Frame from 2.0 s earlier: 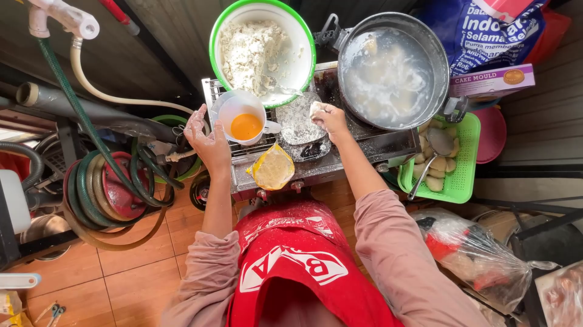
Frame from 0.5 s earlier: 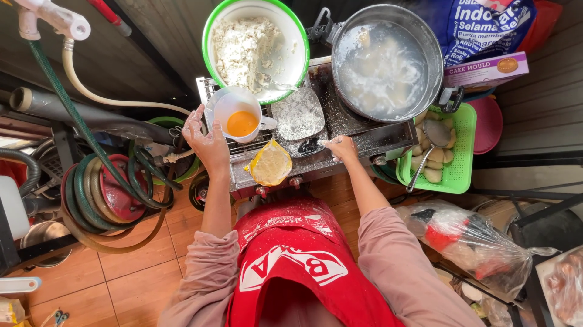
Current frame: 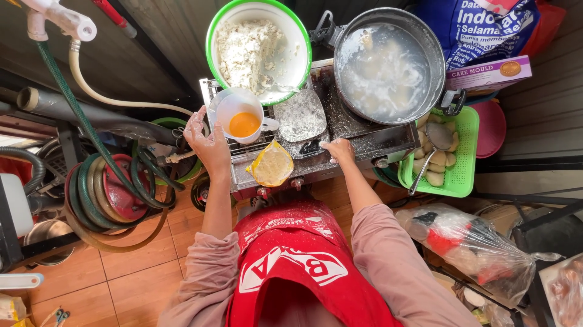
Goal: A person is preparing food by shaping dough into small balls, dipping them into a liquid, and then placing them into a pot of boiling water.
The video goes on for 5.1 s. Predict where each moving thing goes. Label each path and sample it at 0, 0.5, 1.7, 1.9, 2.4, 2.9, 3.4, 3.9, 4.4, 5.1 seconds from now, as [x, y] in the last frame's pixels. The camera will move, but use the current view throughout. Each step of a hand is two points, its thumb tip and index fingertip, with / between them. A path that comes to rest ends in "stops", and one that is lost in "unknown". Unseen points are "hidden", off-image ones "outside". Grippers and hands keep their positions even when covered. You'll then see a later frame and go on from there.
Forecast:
small metal spoon: [277, 86] [277, 86] [277, 86] [277, 86] [277, 86] [277, 86] [277, 86] [277, 86] [277, 86] [279, 60]
left hand: [219, 126]/[205, 109] [222, 122]/[208, 106] [217, 122]/[203, 106] [220, 121]/[207, 105] [221, 124]/[209, 109] [221, 125]/[209, 109] [224, 121]/[213, 106] [223, 120]/[209, 105] [213, 119]/[200, 103] [209, 118]/[196, 103]
right hand: [322, 145]/[329, 145] [323, 143]/[332, 145] [310, 112]/[309, 103] [319, 110]/[317, 103] [319, 113]/[316, 108] [320, 123]/[318, 116] [313, 146]/[327, 138] [315, 144]/[328, 138] [294, 90]/[291, 80] [297, 66]/[291, 67]

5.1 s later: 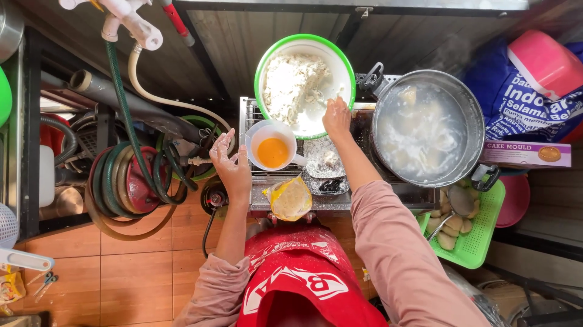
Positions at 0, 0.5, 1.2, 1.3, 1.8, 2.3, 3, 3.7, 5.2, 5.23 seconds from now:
small metal spoon: [321, 101] [308, 120] [346, 160] [344, 163] [347, 170] [351, 167] [353, 165] [331, 133] [329, 127] [329, 127]
left hand: [244, 148]/[234, 132] [244, 148]/[234, 132] [295, 157]/[296, 140] [317, 175]/[328, 158] [328, 192]/[332, 159] [328, 189]/[329, 160] [328, 188]/[327, 163] [331, 181]/[334, 176] [303, 152]/[304, 146] [302, 152]/[304, 145]
right hand: [335, 107]/[330, 106] [316, 123]/[317, 123] [361, 168]/[355, 166] [355, 175]/[350, 170] [355, 183]/[352, 177] [359, 181]/[356, 176] [357, 177]/[356, 173] [341, 127]/[336, 123] [343, 153]/[338, 147] [342, 150]/[338, 145]

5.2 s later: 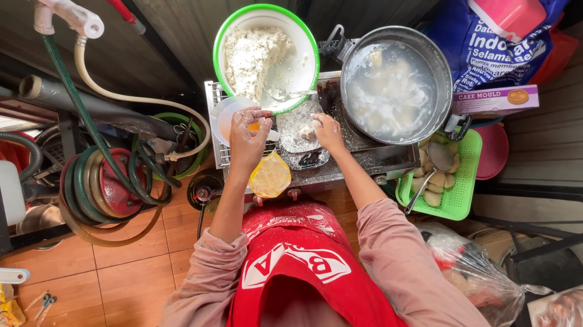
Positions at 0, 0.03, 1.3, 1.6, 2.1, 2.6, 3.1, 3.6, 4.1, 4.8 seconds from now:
right hand: [317, 123]/[311, 118] [316, 120]/[312, 116] [316, 118]/[314, 112] [330, 141]/[330, 138] [327, 156]/[333, 153] [327, 141]/[329, 137] [310, 133]/[313, 129] [315, 133]/[310, 126] [284, 81]/[285, 76] [305, 119]/[302, 112]

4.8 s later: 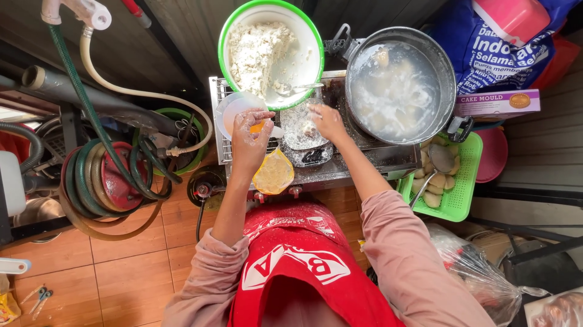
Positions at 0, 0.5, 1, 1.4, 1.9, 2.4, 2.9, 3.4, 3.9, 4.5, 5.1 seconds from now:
small lump of white dough: [309, 130] [308, 126] [310, 128] [310, 128] [310, 128] [306, 132] [333, 131] hidden hidden hidden hidden
left hand: [270, 121]/[272, 115] [273, 120]/[276, 112] [272, 117]/[274, 111] [270, 117]/[272, 110] [271, 120]/[274, 113] [272, 124]/[274, 117] [272, 126]/[275, 119] [281, 130]/[283, 122] [278, 131]/[280, 123] stops
right hand: [310, 116]/[306, 109] [305, 131]/[302, 113] [309, 127]/[307, 121] [319, 122]/[316, 118] [300, 65]/[295, 61] [307, 138]/[299, 124] [336, 124]/[329, 120] [330, 156]/[334, 155] [326, 154]/[332, 155] [326, 151]/[332, 155] [331, 140]/[329, 134]

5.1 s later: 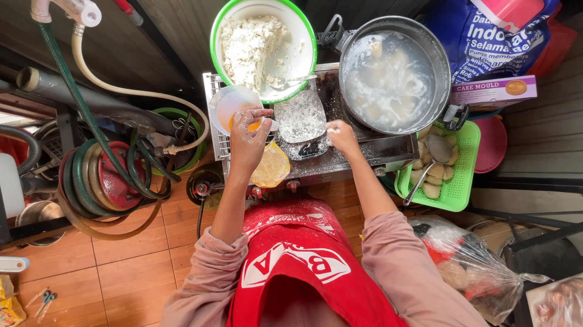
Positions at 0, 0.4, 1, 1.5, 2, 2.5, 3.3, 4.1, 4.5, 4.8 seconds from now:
left hand: [269, 121]/[271, 112] [263, 122]/[265, 114] [260, 120]/[262, 113] [264, 117]/[266, 110] [261, 117]/[264, 110] [251, 112]/[253, 105] [224, 102]/[225, 96] [247, 101]/[248, 94] [254, 108]/[256, 101] [258, 107]/[260, 100]
right hand: [326, 133]/[324, 127] [302, 123]/[302, 114] [306, 116]/[306, 108] [323, 117]/[321, 111] [317, 119]/[315, 113] [304, 98]/[302, 91] [272, 74]/[274, 74] [308, 118]/[307, 114] [322, 111]/[320, 106] [332, 117]/[329, 113]

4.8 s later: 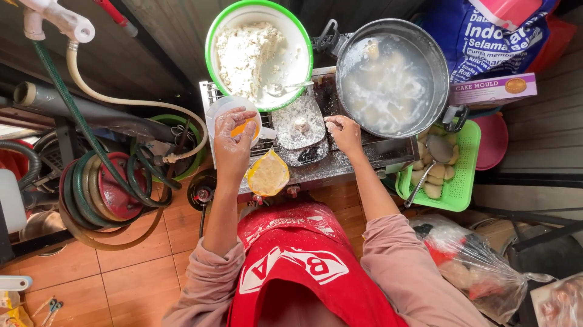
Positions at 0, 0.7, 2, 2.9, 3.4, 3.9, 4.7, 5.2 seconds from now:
small lump of white dough: [302, 124] [299, 125] [296, 117] [300, 108] [295, 113] [296, 111] [301, 112] [296, 119]
left hand: [252, 122]/[253, 114] [256, 126]/[259, 119] [291, 101]/[301, 93] [279, 97]/[299, 99] [288, 101]/[299, 99] [286, 104]/[295, 102] [290, 100]/[300, 103] [283, 105]/[299, 104]
right hand: [328, 124]/[326, 120] [299, 129]/[294, 121] [317, 95]/[310, 82] [289, 115]/[296, 89] [296, 110]/[292, 101] [294, 109]/[291, 102] [304, 103]/[300, 98] [294, 105]/[286, 88]

